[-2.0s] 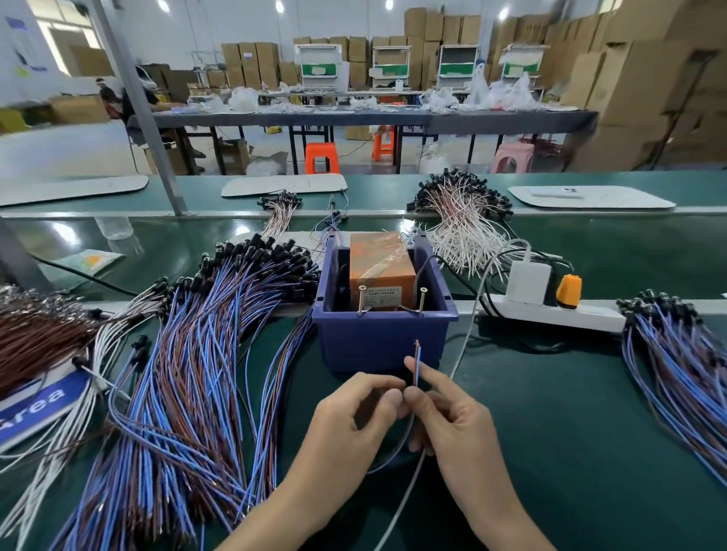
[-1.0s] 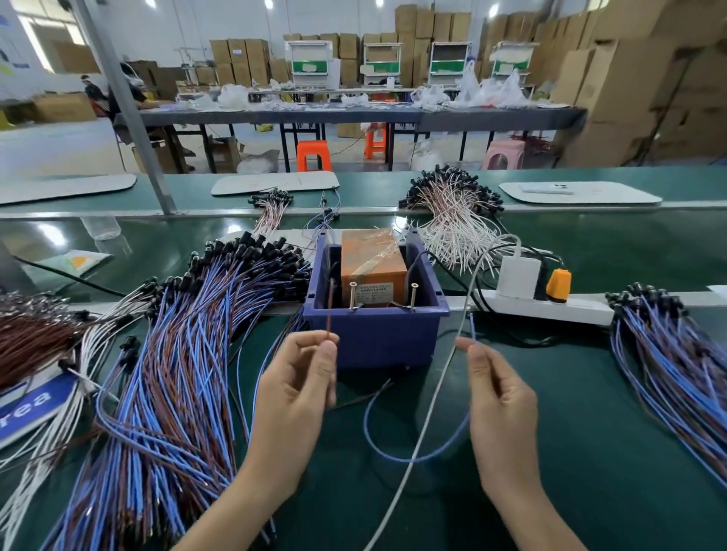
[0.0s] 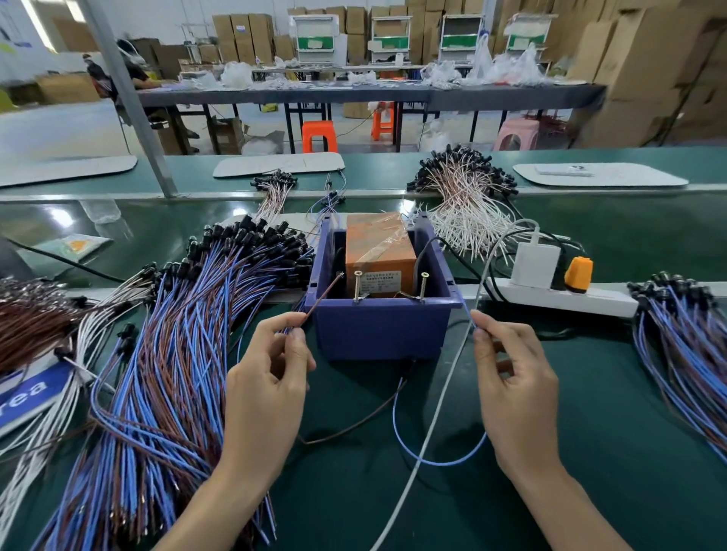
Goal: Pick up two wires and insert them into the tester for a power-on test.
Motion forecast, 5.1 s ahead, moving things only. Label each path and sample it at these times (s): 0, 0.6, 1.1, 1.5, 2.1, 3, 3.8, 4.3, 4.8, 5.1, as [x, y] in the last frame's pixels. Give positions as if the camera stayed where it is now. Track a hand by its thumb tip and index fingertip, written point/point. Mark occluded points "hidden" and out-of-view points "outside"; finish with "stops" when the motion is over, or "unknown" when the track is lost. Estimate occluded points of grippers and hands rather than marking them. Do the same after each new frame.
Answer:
indicator lamp with blue and brown wires: [418, 458] [418, 462] [417, 462] [416, 464] [415, 464] [425, 463] [478, 438] [509, 405] [622, 407] outside
left hand: [300, 334]/[311, 324] [310, 342]/[321, 331] [311, 341]/[321, 332] [306, 341]/[315, 332] [307, 342]/[315, 334] [287, 323]/[293, 322] [465, 457]/[471, 411] [457, 447]/[481, 451] [523, 406]/[522, 398] [663, 341]/[683, 329]
right hand: [482, 335]/[471, 313] [470, 337]/[457, 321] [469, 339]/[456, 319] [467, 340]/[455, 321] [465, 342]/[453, 325] [495, 335]/[480, 315] [471, 348]/[456, 339] [571, 356]/[584, 358] [694, 409]/[652, 384] outside

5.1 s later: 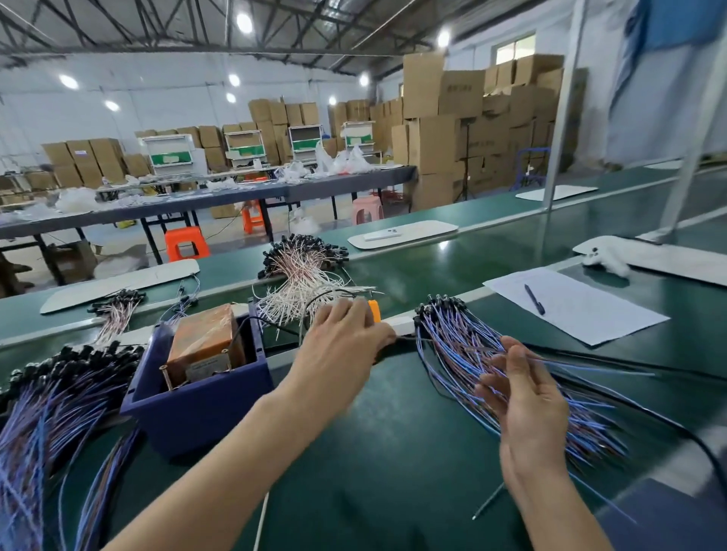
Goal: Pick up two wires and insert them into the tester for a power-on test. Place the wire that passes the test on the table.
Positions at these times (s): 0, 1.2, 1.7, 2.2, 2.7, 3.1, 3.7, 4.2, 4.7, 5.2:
indicator lamp with blue and brown wires: hidden hidden hidden outside outside [271, 427] [264, 450] [232, 537] [226, 548] [226, 545]
left hand: [381, 344]/[391, 333] [122, 453]/[118, 477] outside outside outside/[5, 215] [119, 431]/[126, 431] [175, 446]/[190, 423] [214, 446]/[223, 431] [213, 443]/[224, 446] [206, 440]/[215, 449]
right hand: [517, 349]/[500, 341] [204, 453]/[177, 462] [232, 436]/[207, 443] [239, 431]/[214, 435] [235, 431]/[216, 418] [213, 448]/[215, 407] [309, 379]/[293, 375] [216, 442]/[195, 444] [209, 457]/[211, 460] [217, 446]/[221, 457]

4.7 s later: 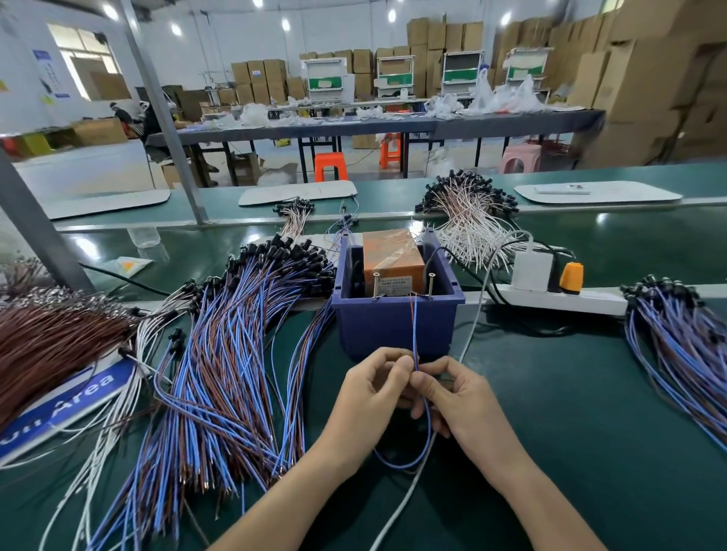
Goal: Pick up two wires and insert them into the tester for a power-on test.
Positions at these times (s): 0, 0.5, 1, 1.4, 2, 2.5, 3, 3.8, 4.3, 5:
indicator lamp with blue and brown wires: [418, 459] [417, 456] [384, 418] [384, 417] [383, 418] [387, 420] stops
left hand: [408, 360]/[416, 366] [402, 355]/[409, 365] [330, 326]/[341, 307] [309, 328]/[321, 310] [317, 329]/[328, 311] [326, 333]/[339, 314] [329, 334]/[342, 316] [331, 335]/[345, 316] [334, 335]/[348, 318] [336, 321]/[344, 321]
right hand: [411, 372]/[409, 375] [418, 364]/[415, 375] [479, 344]/[472, 321] [485, 347]/[475, 323] [479, 349]/[470, 322] [478, 350]/[465, 329] [480, 350]/[466, 332] [481, 352]/[467, 332] [480, 351]/[464, 336] [492, 347]/[485, 336]

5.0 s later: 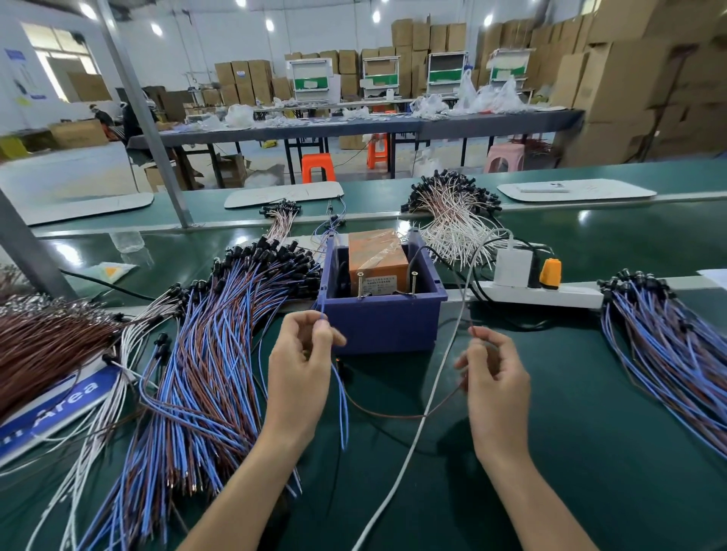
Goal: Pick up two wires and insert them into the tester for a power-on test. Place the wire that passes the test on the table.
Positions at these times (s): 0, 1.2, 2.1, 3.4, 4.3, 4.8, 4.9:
indicator lamp with blue and brown wires: [378, 415] [673, 365] hidden hidden hidden hidden hidden
indicator lamp with blue and brown wires: hidden hidden hidden hidden [194, 249] [273, 129] [342, 237]
left hand: [321, 321]/[329, 321] [567, 349]/[572, 355] [507, 382]/[502, 385] [213, 296]/[209, 292] [179, 142]/[171, 136] [278, 126]/[286, 135] [329, 223]/[331, 225]
right hand: [474, 342]/[467, 332] outside [523, 363]/[502, 359] [425, 348]/[406, 348] [433, 345]/[416, 344] [417, 350]/[405, 332] [411, 348]/[413, 316]

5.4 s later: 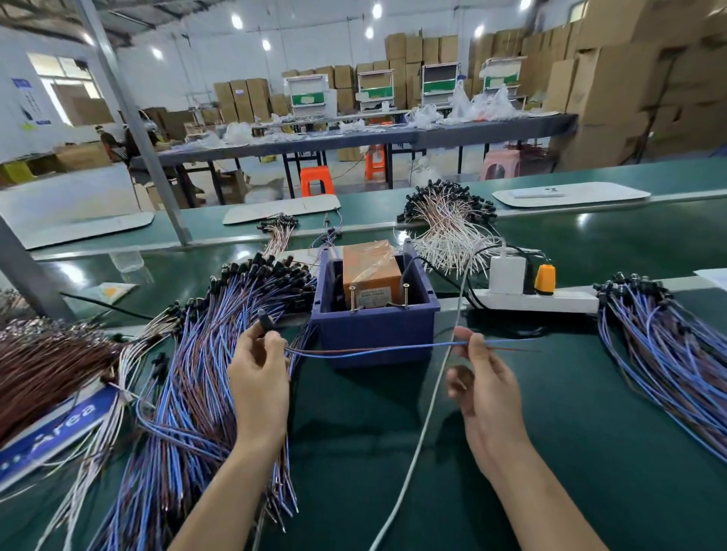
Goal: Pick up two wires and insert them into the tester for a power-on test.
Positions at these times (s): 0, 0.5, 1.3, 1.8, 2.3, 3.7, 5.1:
indicator lamp with blue and brown wires: [381, 349] [382, 422] [394, 448] [389, 448] [388, 406] [385, 409] [400, 449]
left hand: [271, 333]/[280, 331] [302, 336]/[302, 310] [403, 390]/[403, 377] [388, 376]/[392, 384] [320, 345]/[329, 335] [331, 350]/[342, 342] [381, 370]/[383, 371]
right hand: [468, 334]/[447, 333] [459, 341]/[445, 335] [399, 371]/[397, 365] [420, 356]/[415, 353] [457, 343]/[451, 323] [434, 335]/[431, 326] [407, 360]/[394, 363]

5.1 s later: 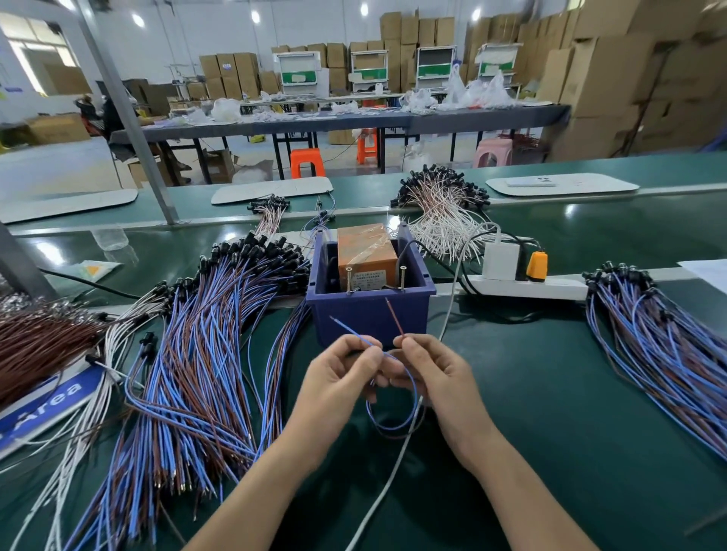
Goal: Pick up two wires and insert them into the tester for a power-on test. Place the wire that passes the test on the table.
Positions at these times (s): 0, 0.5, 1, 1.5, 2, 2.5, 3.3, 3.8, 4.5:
indicator lamp with blue and brown wires: [395, 428] [405, 435] [492, 402] outside hidden hidden hidden hidden hidden
indicator lamp with blue and brown wires: hidden hidden hidden hidden hidden hidden hidden [226, 204] [436, 341]
left hand: [378, 351]/[379, 352] [392, 360]/[398, 363] [440, 425]/[439, 425] [604, 262]/[600, 255] [615, 342]/[629, 315] [371, 355]/[367, 375] [234, 277]/[227, 280] [227, 151]/[234, 153] [352, 315]/[355, 322]
right hand: [403, 342]/[390, 344] [408, 343]/[393, 347] [550, 332]/[544, 324] outside [638, 396]/[626, 377] [403, 357]/[389, 359] [424, 346]/[407, 340] [422, 346]/[405, 340] [419, 339]/[409, 310]

